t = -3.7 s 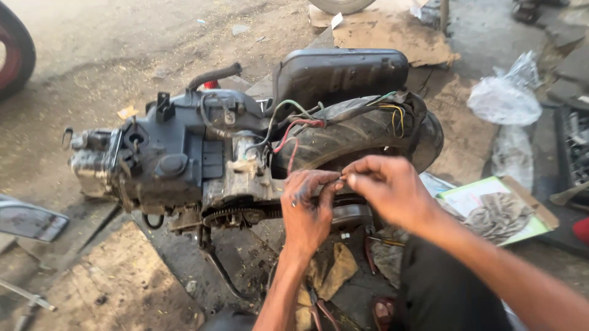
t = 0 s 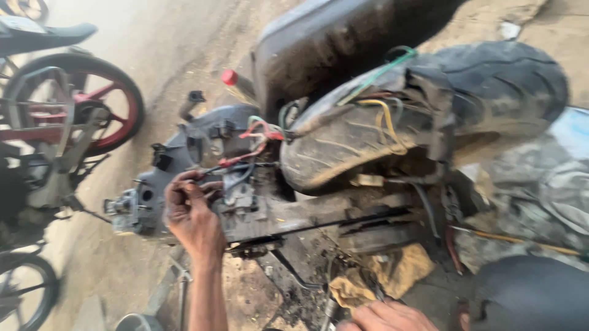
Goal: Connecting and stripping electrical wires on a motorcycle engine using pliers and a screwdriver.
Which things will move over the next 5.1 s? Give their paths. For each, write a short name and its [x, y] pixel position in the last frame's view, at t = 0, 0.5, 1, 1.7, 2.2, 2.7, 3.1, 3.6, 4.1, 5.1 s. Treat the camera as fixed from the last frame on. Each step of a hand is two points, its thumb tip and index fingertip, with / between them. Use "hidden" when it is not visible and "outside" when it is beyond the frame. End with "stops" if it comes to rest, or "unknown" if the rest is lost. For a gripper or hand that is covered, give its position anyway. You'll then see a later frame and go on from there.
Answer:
wiring harness with red, green and yellow wires: [364, 99] hidden hidden [333, 108] [324, 124] [282, 159] [263, 167] [262, 164] [301, 143] [408, 130]
red-handled combination pliers: [454, 239] [454, 239] [454, 239] [521, 205] [568, 124] [356, 190] [336, 187] [339, 178] [403, 168] hidden

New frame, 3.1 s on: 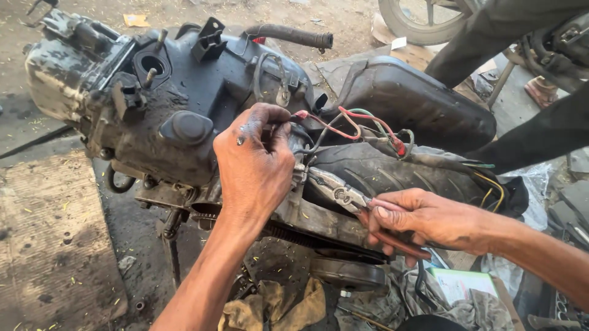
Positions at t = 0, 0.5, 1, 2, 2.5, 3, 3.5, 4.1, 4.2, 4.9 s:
wiring harness with red, green and yellow wires: [431, 159] [432, 157] [444, 160] [474, 191] [486, 204] [470, 137] [431, 148] [437, 144] stops
red-handled combination pliers: [366, 210] [369, 202] [387, 223] hidden hidden [446, 309] stops
left hand: [284, 123]/[285, 115] [286, 121]/[285, 115] [296, 128]/[299, 119] unknown
right hand: [375, 207]/[363, 229] [370, 218]/[378, 231] [425, 245]/[432, 236] outside outside unknown

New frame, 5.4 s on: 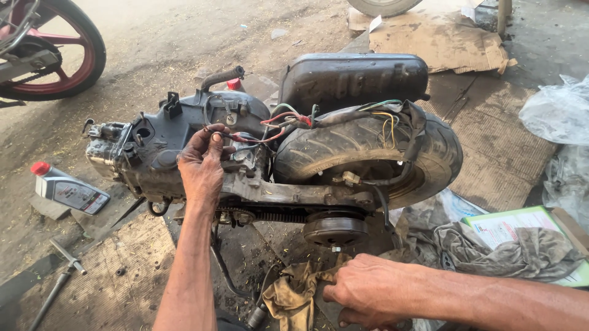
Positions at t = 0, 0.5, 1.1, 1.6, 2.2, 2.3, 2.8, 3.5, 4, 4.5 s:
wiring harness with red, green and yellow wires: [343, 117] [345, 115] [343, 117] [345, 118] [344, 116] [344, 117] [343, 117] [353, 119] [351, 116] [299, 38]
left hand: [220, 134]/[224, 127] [222, 134]/[224, 127] [222, 135]/[224, 127] [221, 134]/[223, 126] [219, 137]/[222, 130] [219, 137]/[223, 130] [221, 137]/[223, 127] [228, 135]/[231, 126] [174, 133]/[178, 125] [161, 131]/[166, 123]
right hand: [346, 325]/[346, 298] [346, 324]/[347, 296] [348, 322]/[348, 294] [346, 321]/[349, 297] [347, 324]/[347, 297] [348, 324]/[349, 297] [346, 320]/[348, 295] [415, 136]/[437, 111] [426, 134]/[432, 103] outside

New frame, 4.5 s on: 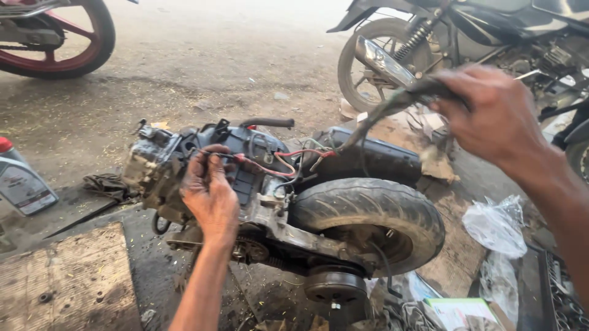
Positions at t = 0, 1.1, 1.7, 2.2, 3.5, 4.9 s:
wiring harness with red, green and yellow wires: [373, 118] [354, 121] [374, 172] [362, 186] [328, 221] [327, 222]
left hand: [218, 155]/[224, 149] [286, 179]/[282, 168] [282, 184]/[280, 162] [335, 208]/[311, 187] [342, 235]/[331, 227] [342, 228]/[341, 225]
right hand: [431, 102]/[424, 86] [404, 89]/[396, 86] [438, 163]/[429, 171] [429, 211]/[421, 211] [344, 193]/[336, 182] [332, 186]/[335, 176]

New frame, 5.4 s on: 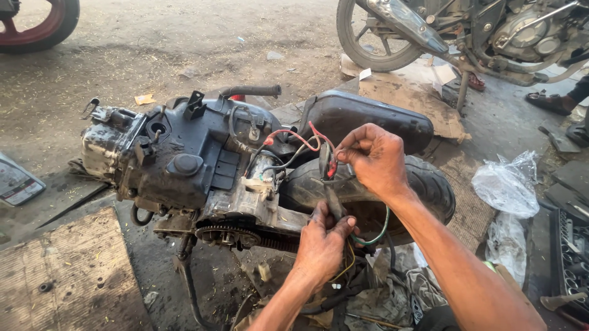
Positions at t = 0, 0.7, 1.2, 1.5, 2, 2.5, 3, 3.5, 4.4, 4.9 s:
wiring harness with red, green and yellow wires: [335, 207] [332, 209] [348, 210] [353, 207] [355, 207] [346, 210] [346, 212] [339, 214] [330, 215] [340, 211]
left hand: [351, 218]/[347, 216] [340, 208]/[346, 210] [355, 238]/[343, 217] [341, 236]/[342, 232] [330, 230]/[334, 234] [343, 212]/[350, 208] [357, 221]/[355, 218] [356, 227]/[343, 220] [341, 206]/[330, 202] [351, 209]/[349, 214]
right hand: [343, 151]/[345, 144] [349, 165]/[356, 147] [370, 248]/[379, 222] [375, 247]/[382, 218] [378, 243]/[379, 222] [375, 247]/[375, 237] [371, 247]/[375, 242] [340, 181]/[344, 174] [329, 180]/[327, 169] [333, 170]/[333, 159]

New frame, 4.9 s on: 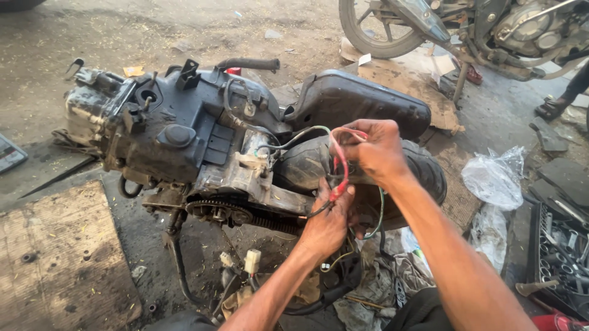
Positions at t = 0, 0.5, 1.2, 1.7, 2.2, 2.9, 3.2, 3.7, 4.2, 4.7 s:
wiring harness with red, green and yellow wires: [339, 188] [325, 189] [322, 187] [328, 189] [334, 184] [326, 181] [320, 180] [320, 172] [334, 186] [338, 191]
left hand: [350, 187]/[348, 192] [339, 190]/[335, 185] [313, 162]/[318, 161] [297, 171]/[306, 161] [311, 166]/[316, 170] [300, 167]/[309, 169] [296, 158]/[307, 165] [306, 161]/[311, 169] [352, 198]/[354, 198] [348, 203]/[348, 204]
right hand: [334, 146]/[334, 135] [337, 164]/[338, 159] [345, 182]/[339, 175] [355, 182]/[353, 178] [356, 163]/[359, 155] [342, 166]/[346, 158] [322, 188]/[324, 174] [330, 173]/[333, 166] [327, 146]/[329, 141] [334, 87]/[344, 82]

